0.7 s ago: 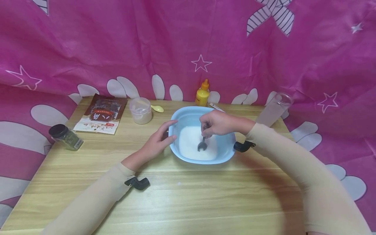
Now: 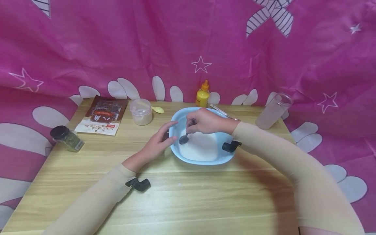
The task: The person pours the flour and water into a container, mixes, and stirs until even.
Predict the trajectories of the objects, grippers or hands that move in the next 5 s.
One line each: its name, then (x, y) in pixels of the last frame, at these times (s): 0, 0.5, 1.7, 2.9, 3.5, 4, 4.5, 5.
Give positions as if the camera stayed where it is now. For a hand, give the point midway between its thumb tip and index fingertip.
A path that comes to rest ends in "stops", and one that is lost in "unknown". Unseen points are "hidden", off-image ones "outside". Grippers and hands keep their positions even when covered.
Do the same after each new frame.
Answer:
small dark metal spoon: (185, 137) (193, 124) (188, 137) (196, 134) (211, 137) (196, 134) (210, 131) (200, 145)
right hand: (184, 132) (191, 121) (189, 129) (195, 126) (207, 129) (195, 126) (210, 122) (198, 137)

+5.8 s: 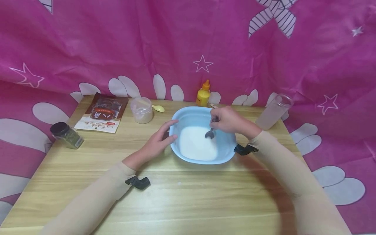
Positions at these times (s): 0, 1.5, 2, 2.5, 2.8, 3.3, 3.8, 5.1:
small dark metal spoon: (210, 133) (195, 138) (207, 133) (196, 130) (208, 131) (192, 136) (209, 137) (192, 148)
right hand: (208, 125) (192, 133) (203, 126) (195, 123) (204, 123) (191, 128) (204, 127) (188, 136)

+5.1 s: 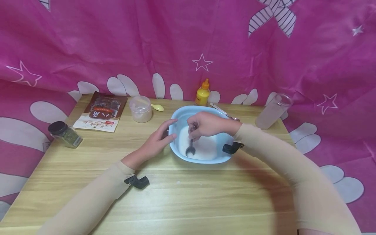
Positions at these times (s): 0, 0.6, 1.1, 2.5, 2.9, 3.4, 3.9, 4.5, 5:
small dark metal spoon: (191, 147) (191, 123) (214, 135) (210, 135) (193, 140) (208, 131) (193, 137) (203, 139) (206, 132)
right hand: (187, 136) (190, 119) (206, 129) (205, 127) (193, 130) (204, 123) (193, 128) (201, 128) (204, 122)

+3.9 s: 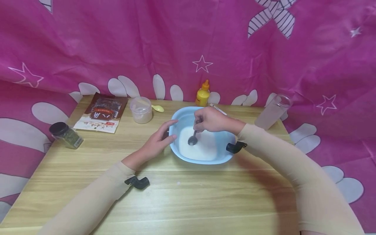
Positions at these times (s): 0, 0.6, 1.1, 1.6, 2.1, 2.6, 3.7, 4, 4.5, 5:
small dark metal spoon: (193, 138) (203, 140) (206, 133) (198, 141) (208, 127) (193, 123) (210, 149) (214, 143) (213, 127) (194, 125)
right hand: (193, 128) (201, 128) (204, 122) (197, 130) (206, 117) (193, 118) (205, 138) (209, 134) (207, 122) (194, 122)

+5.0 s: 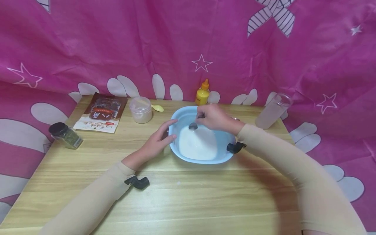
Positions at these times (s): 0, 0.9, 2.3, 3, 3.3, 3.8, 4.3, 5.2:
small dark metal spoon: (194, 125) (213, 145) (185, 140) (215, 136) (210, 125) (193, 135) (213, 138) (191, 140)
right hand: (193, 122) (209, 135) (186, 135) (211, 127) (208, 119) (196, 129) (210, 128) (192, 133)

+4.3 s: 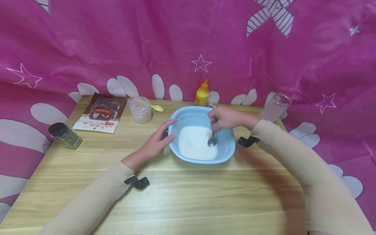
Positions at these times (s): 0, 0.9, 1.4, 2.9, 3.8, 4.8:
small dark metal spoon: (213, 138) (191, 140) (209, 133) (210, 137) (219, 121) (244, 121)
right hand: (209, 128) (191, 133) (207, 123) (210, 133) (223, 121) (250, 121)

